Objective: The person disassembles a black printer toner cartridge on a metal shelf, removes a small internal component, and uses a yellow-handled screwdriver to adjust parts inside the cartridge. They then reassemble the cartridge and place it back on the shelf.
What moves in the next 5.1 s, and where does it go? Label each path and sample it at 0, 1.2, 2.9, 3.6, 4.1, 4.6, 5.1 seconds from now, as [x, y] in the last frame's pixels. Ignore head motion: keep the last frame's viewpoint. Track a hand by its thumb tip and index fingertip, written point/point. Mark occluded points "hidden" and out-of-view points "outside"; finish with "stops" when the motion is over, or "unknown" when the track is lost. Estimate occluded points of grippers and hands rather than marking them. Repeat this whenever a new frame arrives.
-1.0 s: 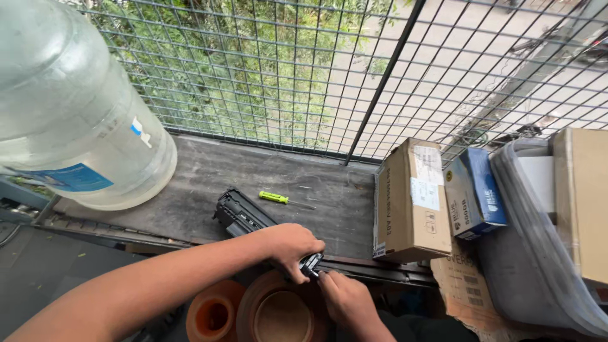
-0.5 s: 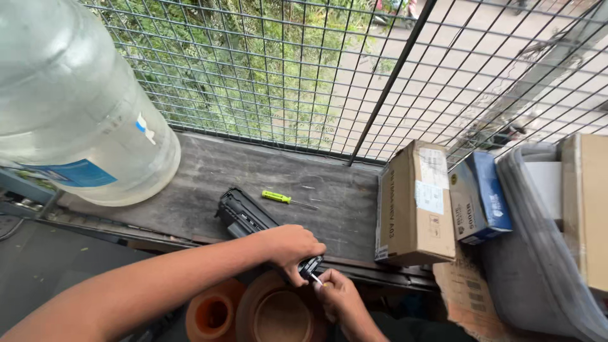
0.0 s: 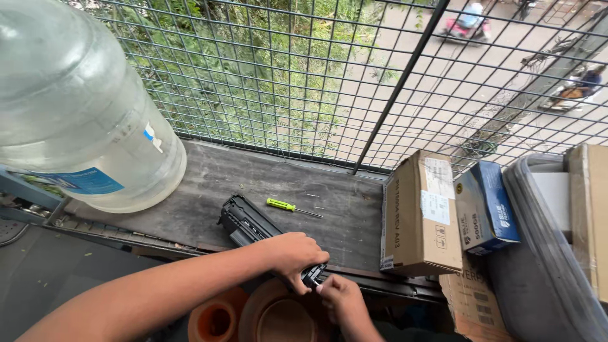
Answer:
yellow-handled metal tool: [321, 287] [330, 292] hidden hidden [325, 284] [332, 284] [325, 273]
left hand: [305, 291]/[312, 263] [306, 292]/[310, 264] [316, 270]/[317, 258] [314, 260]/[316, 259] [311, 282]/[316, 261] [312, 287]/[318, 264] [306, 282]/[310, 257]

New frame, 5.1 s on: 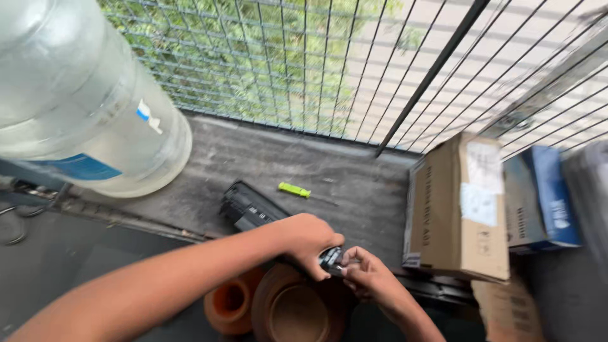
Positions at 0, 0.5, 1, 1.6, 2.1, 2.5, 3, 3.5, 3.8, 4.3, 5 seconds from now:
black toner cartridge: [278, 228] [212, 180] [196, 181] [213, 236] [227, 285] [221, 278] [242, 206] [260, 228] [158, 281] [152, 312] [141, 254]
yellow-handled metal tool: [346, 271] [321, 186] [336, 207] [299, 224] [290, 242] [290, 242] hidden hidden hidden hidden hidden
lime-green screwdriver: [303, 193] [303, 193] [333, 189] [284, 224] [284, 224] hidden hidden hidden hidden hidden hidden
left hand: [324, 277]/[329, 247] [230, 184]/[213, 143] [207, 205]/[182, 153] [203, 196]/[218, 194] [230, 279]/[224, 222] [148, 243]/[192, 206] [155, 274]/[173, 276] [179, 261]/[196, 263] [174, 258]/[198, 261] [60, 274]/[133, 240] [52, 264]/[102, 235]
right hand: [350, 267]/[349, 264] [316, 200]/[322, 186] [334, 200]/[340, 197] [295, 230]/[315, 210] [236, 303]/[259, 255] [242, 287]/[247, 258] [252, 218]/[251, 205] [230, 265]/[279, 226] [182, 299]/[148, 298] [176, 330]/[120, 330] outside

